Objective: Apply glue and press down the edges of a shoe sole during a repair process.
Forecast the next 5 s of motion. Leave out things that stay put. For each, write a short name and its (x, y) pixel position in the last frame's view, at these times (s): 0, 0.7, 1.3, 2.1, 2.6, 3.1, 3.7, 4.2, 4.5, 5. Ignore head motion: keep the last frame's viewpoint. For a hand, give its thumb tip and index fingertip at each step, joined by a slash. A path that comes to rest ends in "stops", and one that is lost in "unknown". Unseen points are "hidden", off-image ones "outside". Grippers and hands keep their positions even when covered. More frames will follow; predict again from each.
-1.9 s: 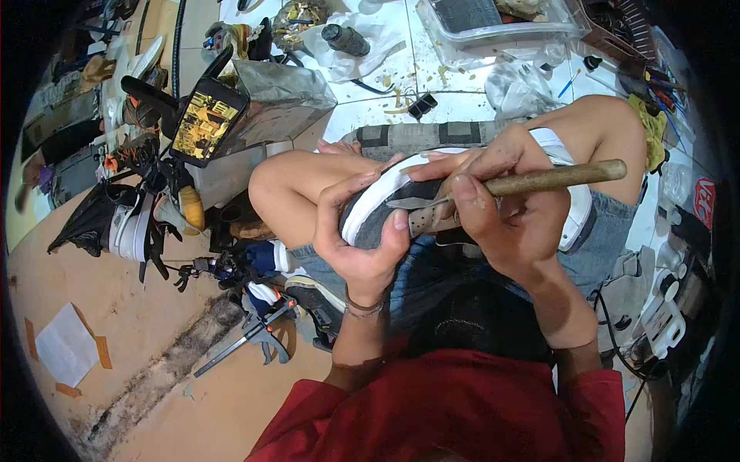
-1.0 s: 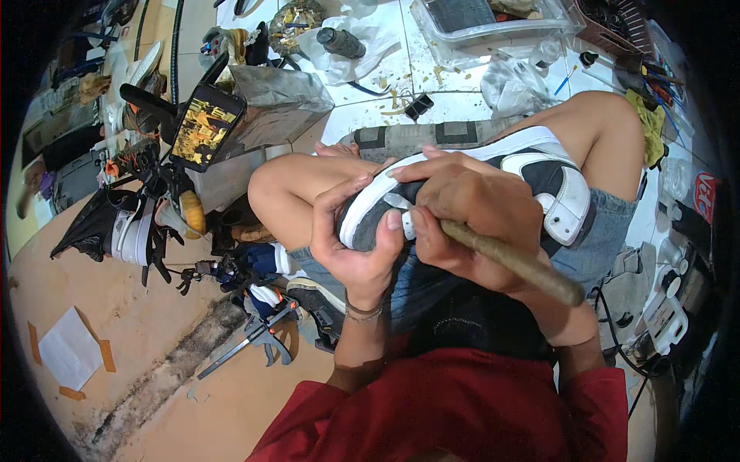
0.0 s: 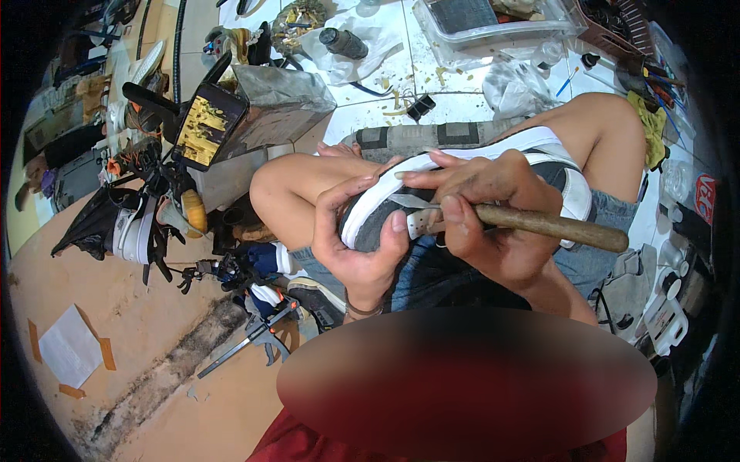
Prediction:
black and white sneaker: (457, 188) (448, 188) (456, 199) (455, 194) (419, 178) (413, 174) (424, 180) (434, 201) (420, 194) (394, 198)
wooden-handled palette knife: (511, 218) (493, 207) (592, 77) outside outside outside outside outside (443, 121) (419, 184)
left hand: (399, 212)/(359, 179) (392, 201)/(356, 176) (337, 180)/(358, 173) (335, 188)/(354, 189) (340, 190)/(359, 194) (342, 189)/(359, 193) (345, 188)/(361, 190) (407, 201)/(381, 170) (405, 195)/(380, 172) (403, 188)/(368, 161)
right hand: (440, 204)/(461, 192) (434, 185)/(448, 180) (554, 69)/(550, 62) outside outside outside outside outside (430, 143)/(446, 106) (403, 187)/(421, 173)

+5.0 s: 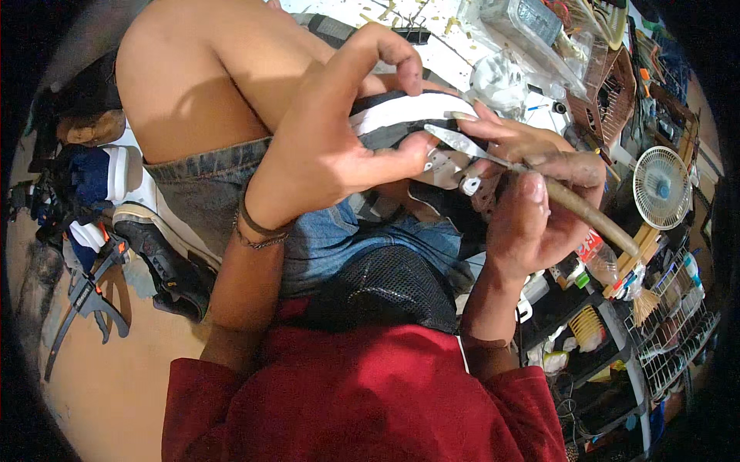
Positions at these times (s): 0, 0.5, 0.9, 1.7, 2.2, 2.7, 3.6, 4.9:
wooden-handled palette knife: (541, 182) (526, 160) (529, 157) (524, 168) (521, 165) (523, 162) (523, 163) (518, 168)
left hand: (415, 131)/(408, 71) (415, 135)/(400, 74) (417, 135)/(392, 82) stops
right hand: (521, 172)/(526, 161) (511, 151)/(524, 144) (510, 129)/(515, 133) (518, 147)/(521, 145) (505, 148)/(514, 138) (514, 153)/(518, 147) (512, 139)/(515, 145) (511, 148)/(512, 144)

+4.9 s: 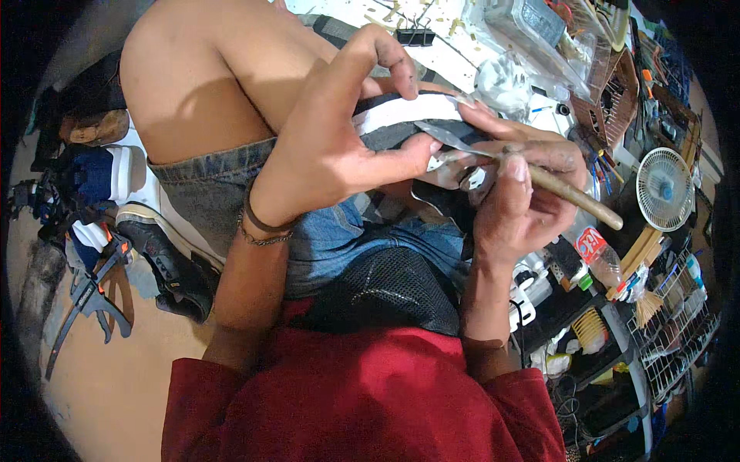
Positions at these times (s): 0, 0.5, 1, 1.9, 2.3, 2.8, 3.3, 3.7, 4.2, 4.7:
black and white sneaker: (439, 152) (439, 149) (439, 148) (440, 150) (437, 148) (442, 154) (461, 191) (441, 184) (453, 191) (457, 191)
wooden-handled palette knife: (524, 169) (525, 175) (525, 176) (526, 177) (524, 169) (537, 182) (552, 222) (486, 215) (499, 174) hidden
left hand: (421, 139)/(402, 79) (418, 130)/(399, 74) (431, 137)/(406, 75) (431, 141)/(407, 75) (427, 138)/(403, 74) (439, 143)/(403, 84) (396, 130)/(382, 112) (409, 125)/(411, 117) (377, 89)/(379, 90) (307, 80)/(335, 115)
right hand: (517, 148)/(518, 145) (510, 149)/(514, 144) (509, 150)/(521, 146) (514, 152)/(513, 143) (504, 147)/(517, 139) (526, 160)/(538, 156) (533, 215)/(547, 200) (444, 178)/(465, 174) (462, 168)/(471, 143) outside

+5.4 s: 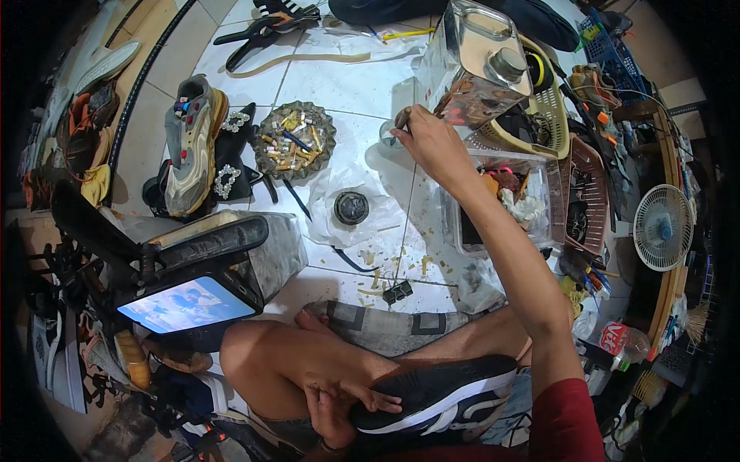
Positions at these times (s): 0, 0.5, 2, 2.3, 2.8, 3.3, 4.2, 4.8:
black and white sneaker: (439, 398) (438, 402) (441, 402) (430, 404) (435, 393) (422, 395) (420, 404) (418, 402)
wooden-handled palette knife: (400, 120) (479, 83) (643, 358) (486, 392) (482, 353) (478, 369) (473, 395) (468, 397)
left hand: (322, 394)/(338, 373) (327, 397)/(345, 390) (321, 370)/(335, 372) (324, 371)/(339, 372) (401, 392)/(387, 369) (402, 380)/(392, 358) (406, 390)/(401, 366) (405, 387)/(401, 366)
right hand: (395, 132)/(410, 124) (473, 77)/(472, 89) (656, 362)/(651, 339) (485, 390)/(490, 379) (471, 355)/(455, 337) (449, 370)/(451, 359) (445, 389)/(453, 386) (423, 394)/(429, 387)

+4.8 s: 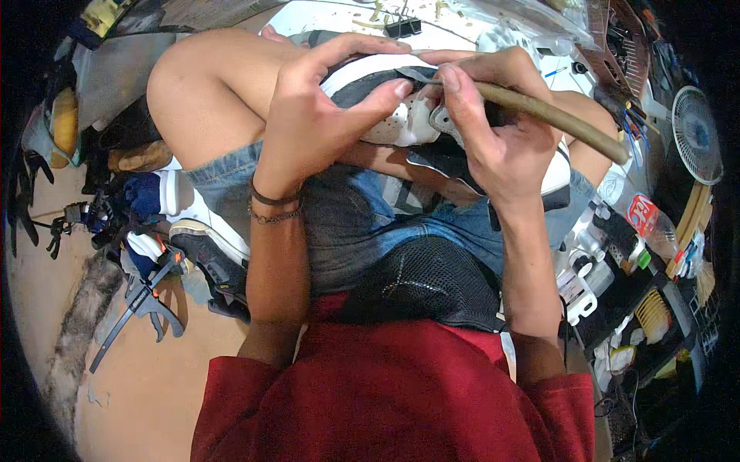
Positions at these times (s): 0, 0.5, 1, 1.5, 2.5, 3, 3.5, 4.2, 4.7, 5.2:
wooden-handled palette knife: (515, 100) (522, 117) (528, 108) (531, 113) (529, 94) (522, 94) (502, 105) (501, 143) (501, 154) (526, 132)
left hand: (407, 90)/(403, 55) (412, 97)/(407, 56) (416, 101)/(411, 61) (417, 103)/(411, 62) (413, 100)/(410, 61) (414, 101)/(411, 62) (408, 99)/(410, 58) (409, 106)/(412, 62) stops
right hand: (438, 78)/(448, 73) (476, 86)/(482, 89) (493, 87)/(493, 91) (494, 87)/(495, 91) (496, 68)/(492, 77) (485, 70)/(480, 80) (443, 84)/(449, 80) (460, 119)/(475, 107) (459, 133)/(467, 120) (492, 118)/(502, 114)

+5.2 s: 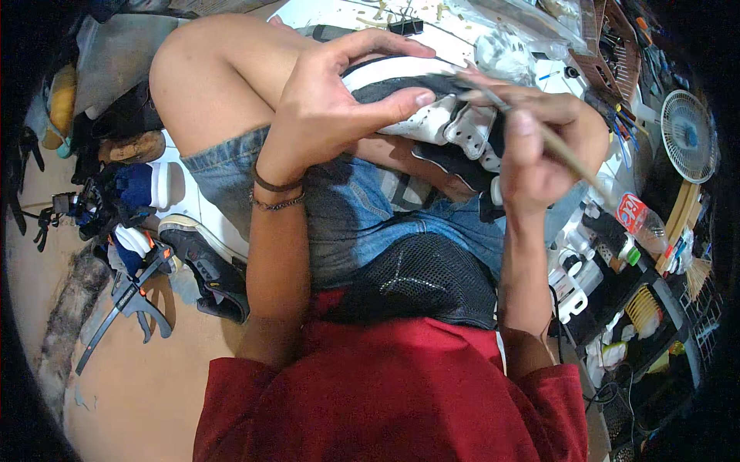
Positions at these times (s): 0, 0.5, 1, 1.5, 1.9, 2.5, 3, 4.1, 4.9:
black and white sneaker: (445, 118) (443, 117) (442, 116) (444, 121) (445, 121) (443, 119) (449, 123) (470, 117) (477, 137)
wooden-handled palette knife: (532, 125) (528, 116) (513, 130) (528, 128) (529, 132) (523, 128) (539, 131) (563, 67) hidden
right hand: (501, 110)/(509, 108) (498, 86)/(503, 95) (464, 91)/(473, 90) (500, 96)/(499, 101) (497, 100)/(499, 104) (484, 94)/(487, 99) (520, 97)/(515, 106) (540, 45)/(528, 56) unknown

